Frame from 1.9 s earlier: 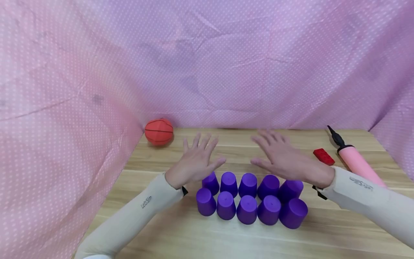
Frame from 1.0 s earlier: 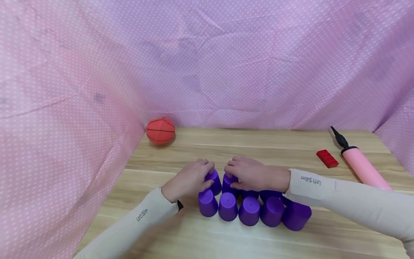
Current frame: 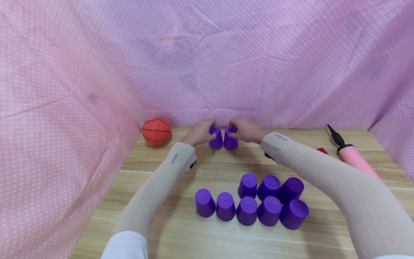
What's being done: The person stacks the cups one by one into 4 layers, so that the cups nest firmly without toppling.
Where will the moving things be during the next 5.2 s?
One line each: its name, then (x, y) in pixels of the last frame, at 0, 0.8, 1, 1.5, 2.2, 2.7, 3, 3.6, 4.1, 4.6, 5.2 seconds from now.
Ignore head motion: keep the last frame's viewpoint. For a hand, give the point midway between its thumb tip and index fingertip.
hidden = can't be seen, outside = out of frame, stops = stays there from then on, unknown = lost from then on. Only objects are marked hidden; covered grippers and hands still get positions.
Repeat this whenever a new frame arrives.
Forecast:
purple plastic cup: (248, 185) (248, 185) (248, 185) (248, 185) (251, 190) (249, 179) (250, 152) (248, 141) stops
purple plastic cup: (268, 186) (268, 186) (268, 186) (268, 186) (270, 190) (270, 179) (273, 154) (265, 144) (263, 142) stops
left hand: (215, 133) (215, 135) (220, 139) (242, 174) (250, 188) (249, 172) (248, 149) (249, 136) (249, 134) (246, 133) (224, 146)
right hand: (228, 133) (235, 133) (242, 133) (263, 162) (273, 191) (275, 176) (277, 151) (268, 139) (265, 137) (265, 136) (277, 148)

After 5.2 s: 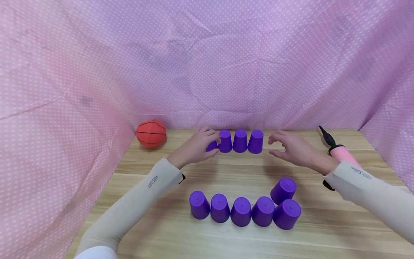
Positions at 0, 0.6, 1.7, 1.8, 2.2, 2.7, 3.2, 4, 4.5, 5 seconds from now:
purple plastic cup: (284, 190) (284, 190) (282, 191) (282, 190) (282, 190) (283, 191) (282, 192) (274, 160) (257, 133) (253, 124)
purple plastic cup: (199, 205) (199, 205) (200, 205) (200, 206) (200, 206) (199, 205) (198, 202) (206, 158) (215, 134) (216, 126)
left hand: (218, 148) (204, 176) (197, 206) (197, 207) (197, 207) (194, 207) (191, 203) (200, 155) (213, 129) (216, 119)
right hand: (270, 149) (280, 177) (289, 192) (288, 192) (289, 192) (289, 193) (290, 194) (280, 161) (260, 130) (253, 119)

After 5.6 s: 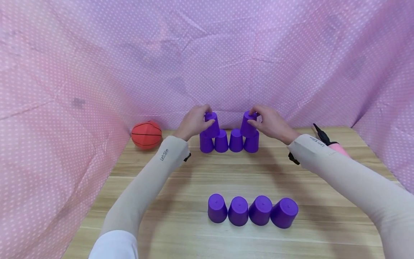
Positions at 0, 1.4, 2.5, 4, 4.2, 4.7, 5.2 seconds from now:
purple plastic cup: (217, 208) (217, 208) (217, 210) (218, 206) (217, 196) (222, 140) (229, 123)
purple plastic cup: (238, 211) (238, 211) (238, 213) (239, 209) (240, 200) (246, 146) (253, 108)
left hand: (211, 118) (209, 178) (214, 210) (213, 205) (213, 195) (221, 135) (230, 115)
right hand: (249, 119) (246, 175) (244, 216) (243, 211) (244, 201) (250, 142) (255, 102)

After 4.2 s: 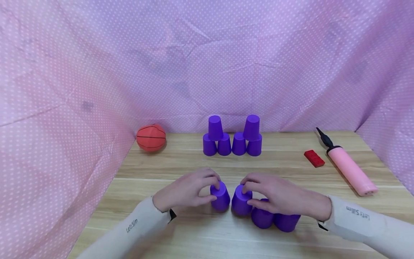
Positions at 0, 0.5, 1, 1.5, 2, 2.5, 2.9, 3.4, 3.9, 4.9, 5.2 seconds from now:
purple plastic cup: (220, 196) (225, 142) (232, 125) stops
purple plastic cup: (242, 201) (248, 147) (255, 111) (250, 106) (246, 106) stops
purple plastic cup: (263, 217) (263, 217) (263, 217) (263, 217) (263, 217) (263, 217) (263, 217) (263, 217) (263, 214) (255, 207) (244, 191)
purple plastic cup: (287, 222) (287, 222) (287, 222) (287, 222) (287, 222) (287, 222) (287, 222) (287, 222) (287, 216) (279, 208) (273, 196)
left hand: (216, 195) (224, 137) (232, 118) (233, 119) (233, 119) (228, 119) (242, 145) (264, 198) (266, 213) (256, 206) (244, 189)
right hand: (246, 202) (252, 144) (257, 105) (252, 99) (247, 98) (256, 98) (265, 116) (280, 176) (294, 222) (289, 212) (284, 200)

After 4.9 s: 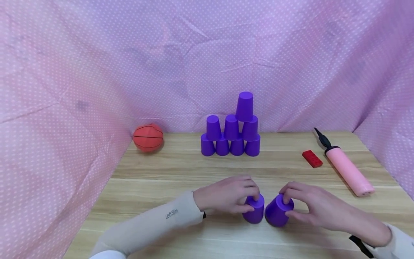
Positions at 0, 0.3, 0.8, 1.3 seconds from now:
purple plastic cup: (254, 209) (243, 193) (223, 149) (216, 114)
purple plastic cup: (279, 211) (273, 199) (262, 162) (255, 101)
left hand: (255, 207) (242, 191) (218, 146) (214, 104)
right hand: (287, 213) (283, 202) (272, 162) (261, 94)

